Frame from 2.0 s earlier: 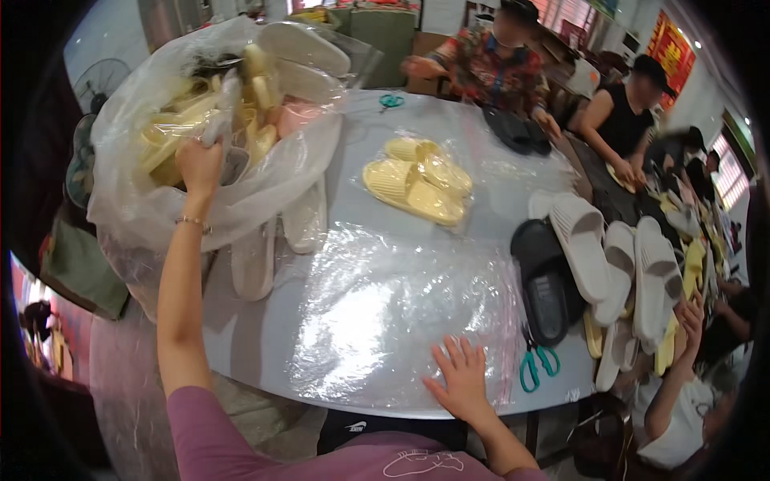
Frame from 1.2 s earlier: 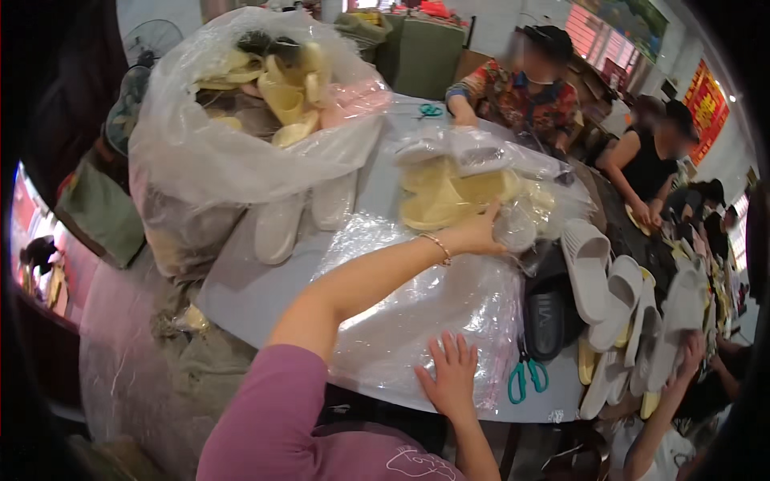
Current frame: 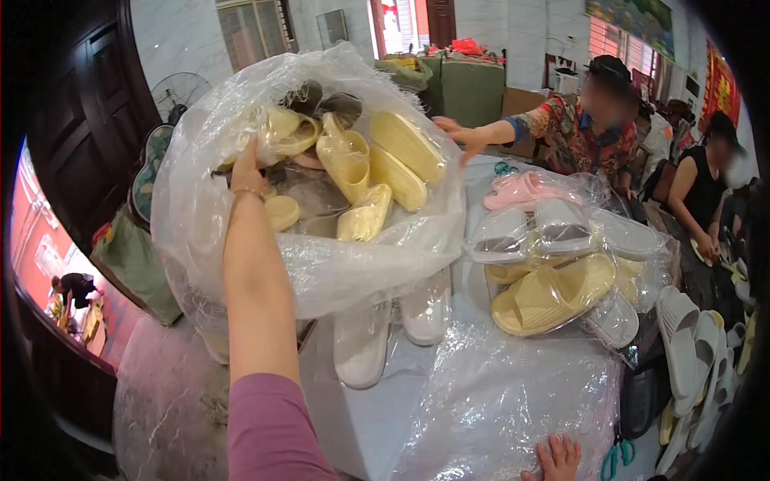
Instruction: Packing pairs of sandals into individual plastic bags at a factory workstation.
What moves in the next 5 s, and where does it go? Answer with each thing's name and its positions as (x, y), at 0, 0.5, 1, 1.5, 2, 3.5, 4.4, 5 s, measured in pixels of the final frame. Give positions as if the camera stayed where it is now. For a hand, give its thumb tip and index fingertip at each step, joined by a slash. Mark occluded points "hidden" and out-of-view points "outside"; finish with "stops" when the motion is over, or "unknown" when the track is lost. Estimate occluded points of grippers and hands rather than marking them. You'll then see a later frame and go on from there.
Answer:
bundle of bagged yellow sandals: (277, 135) (293, 151) (460, 164) (662, 227) (591, 256) stops
bagged yellow sandals: (353, 180) (353, 180) (353, 180) (353, 180) (380, 185) (370, 156) (377, 164) (391, 176)
left hand: (258, 146)/(253, 140) (257, 169)/(262, 164) (344, 124)/(363, 115) (584, 177)/(590, 182) (450, 173)/(431, 160) (348, 193)/(348, 176) (354, 187)/(353, 180) (374, 197)/(351, 198)
right hand: (526, 474)/(542, 446) (517, 477)/(534, 449) (509, 476)/(525, 448) (511, 473)/(528, 445) (514, 474)/(529, 447) (490, 474)/(504, 443) (498, 480)/(513, 449) outside/(514, 458)

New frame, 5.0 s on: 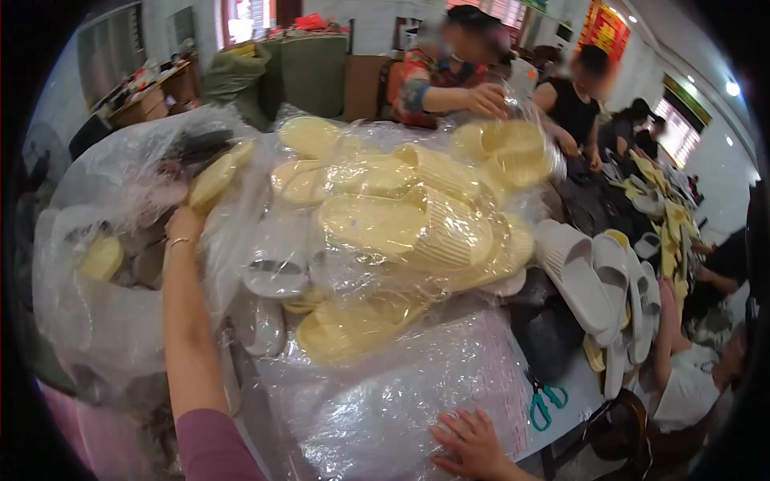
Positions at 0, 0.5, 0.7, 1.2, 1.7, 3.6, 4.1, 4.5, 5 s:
bagged yellow sandals: (220, 178) (212, 165) (194, 155) (385, 200) (346, 222) (378, 237) stops
pink slide sandal: hidden hidden hidden hidden hidden (173, 185) (220, 294) (386, 402) (417, 392)
pink slide sandal: hidden hidden hidden hidden hidden hidden (205, 442) outside (408, 459)
clear plastic bag: hidden hidden hidden hidden hidden (157, 195) (218, 403) (414, 480) (441, 439)
left hand: (207, 206)/(188, 214) (176, 201)/(172, 207) (156, 131)/(152, 142) (421, 222)/(410, 194) (307, 206)/(293, 183) (115, 164)/(119, 161) (69, 377)/(68, 351) (501, 470)/(474, 436) (343, 470)/(330, 440)
right hand: (438, 457)/(439, 427) (437, 456)/(436, 426) (436, 453)/(436, 424) (437, 443)/(436, 410) (437, 446)/(436, 417) (431, 452)/(431, 423) (424, 455)/(429, 424) (520, 444)/(501, 391) (516, 405)/(534, 366)

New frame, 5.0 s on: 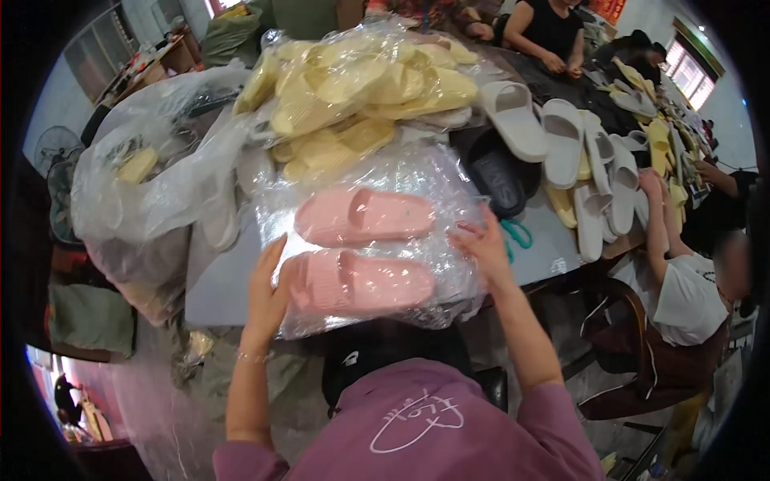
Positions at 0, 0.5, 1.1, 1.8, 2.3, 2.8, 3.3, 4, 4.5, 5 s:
pink slide sandal: (365, 215) (363, 215) (347, 210) (347, 210) (344, 214) (556, 196) (359, 219) (442, 199) (407, 191) (415, 198)
pink slide sandal: (359, 283) (360, 282) (358, 278) (358, 278) (351, 277) (536, 244) (329, 273) (405, 231) (366, 235) (391, 248)
clear plastic bag: (379, 250) (377, 251) (373, 243) (369, 241) (360, 241) (364, 244) (299, 293) hidden hidden hidden
left hand: (288, 264)/(282, 239) (290, 236)/(290, 237) (277, 241)/(279, 249) (280, 237)/(284, 250) (284, 242)/(289, 254) (260, 228)/(266, 235) (302, 281)/(295, 253) (278, 182)/(275, 182) (302, 272)/(292, 245) (304, 264)/(291, 236)
right hand: (460, 235)/(481, 205) (466, 286)/(462, 292) (496, 237)/(503, 236) (465, 217)/(452, 216) (347, 250)/(343, 227) (564, 226)/(559, 201) (344, 251)/(349, 240) (423, 215)/(430, 202) (395, 225)/(395, 216) (408, 222)/(410, 214)

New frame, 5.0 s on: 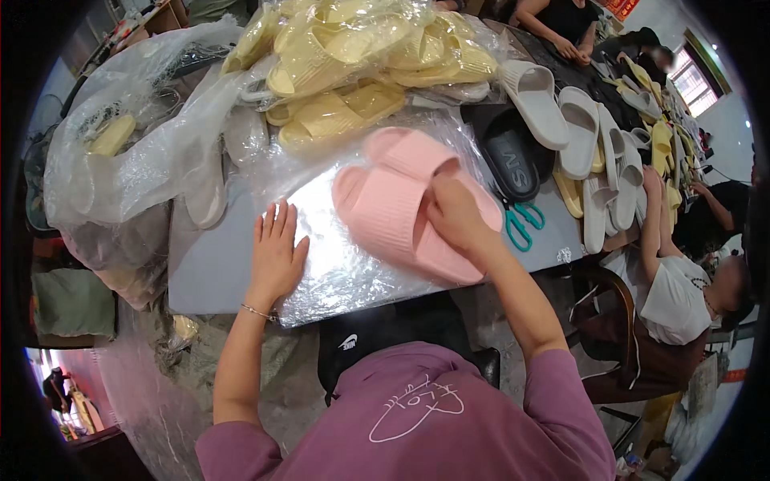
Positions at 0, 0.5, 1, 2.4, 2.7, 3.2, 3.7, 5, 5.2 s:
pink slide sandal: (433, 174) (397, 203) (394, 206) (392, 202) (394, 203) (391, 201) (392, 202) (407, 193) (409, 185)
pink slide sandal: (407, 228) (399, 266) (404, 266) (397, 267) (397, 267) (397, 267) (397, 267) (398, 256) (380, 238)
left hand: (305, 241)/(291, 208) (333, 228)/(313, 181) (391, 231)/(394, 199) (398, 230)/(398, 197) (398, 232)/(398, 199) unknown
right hand: (426, 201)/(428, 192) (466, 210)/(469, 202) (437, 207)/(438, 205) (448, 210)/(448, 206) (448, 209)/(445, 204) (447, 207)/(446, 203) (450, 212)/(452, 208) (565, 256)/(568, 256) (555, 241)/(566, 230)

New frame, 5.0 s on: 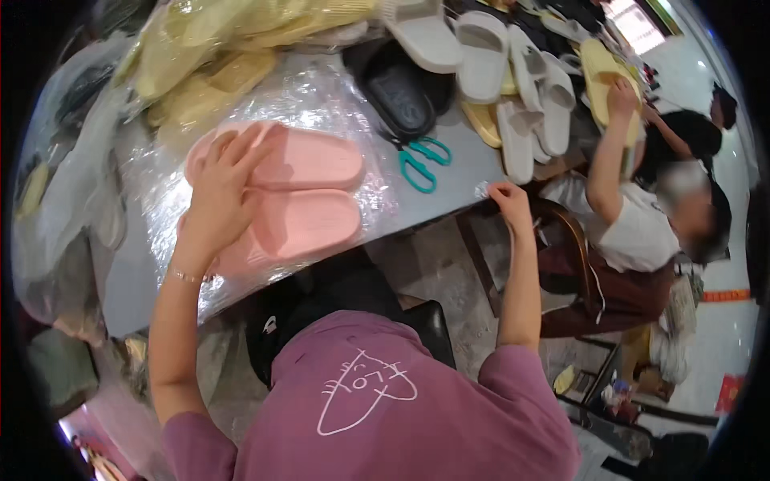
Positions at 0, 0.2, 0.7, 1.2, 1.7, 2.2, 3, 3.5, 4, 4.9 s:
pink slide sandal: (279, 159) (282, 150) (276, 150) (276, 150) (276, 150) (276, 150) (276, 150) (276, 150) (276, 150) (253, 111)
pink slide sandal: (274, 228) (252, 214) (249, 207) (251, 199) (239, 207) (233, 203) (273, 198) (260, 207) (250, 211) (267, 223)
teal-handled scissors: (416, 158) (416, 158) (418, 179) (344, 209) (310, 197) (340, 121) (352, 134) stops
left hand: (233, 196)/(256, 146) (228, 173)/(258, 136) (258, 205)/(247, 177) (255, 212)/(252, 184) (257, 216)/(256, 207) (299, 224)/(301, 212) (281, 209)/(290, 178) (230, 179)/(219, 152) (202, 197)/(192, 175) (242, 232)/(205, 193)
right hand: (487, 189)/(491, 189) (469, 175)/(482, 161) (430, 198)/(438, 176) (342, 226)/(357, 202) (306, 209)/(336, 195) (343, 147)/(350, 127) (447, 214)/(444, 212) (446, 273)/(439, 275) (643, 431)/(621, 450) (284, 186)/(270, 137)

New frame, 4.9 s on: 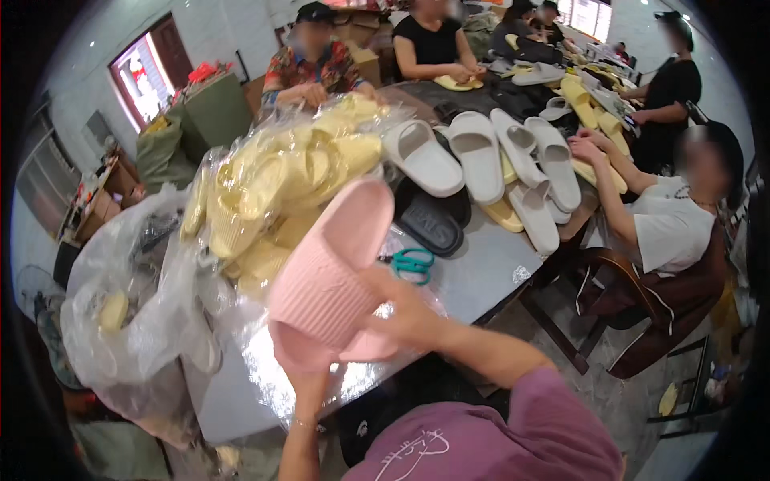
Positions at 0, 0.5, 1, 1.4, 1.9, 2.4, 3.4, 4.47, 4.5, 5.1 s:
pink slide sandal: (331, 267) (431, 344) (401, 342) (387, 335) (415, 310) (570, 149) (545, 121) stops
pink slide sandal: (355, 344) (336, 275) (320, 279) (347, 253) (329, 264) (530, 102) (523, 122) stops
left hand: (334, 352)/(298, 325) (344, 313)/(326, 257) (265, 292)/(299, 267) (314, 294)/(349, 274) (332, 318)/(354, 277) (318, 299)/(345, 331) (355, 336)/(342, 306) (352, 341)/(346, 309) (352, 343)/(347, 309) (267, 293)/(290, 280)
right hand: (366, 317)/(348, 284) (441, 348)/(474, 329) (416, 356)/(452, 338) (398, 317)/(428, 318) (459, 348)/(428, 307) (596, 181)/(582, 169) (465, 257)/(455, 219) (507, 233)/(490, 220) (511, 232)/(493, 217) (495, 260)/(491, 269)

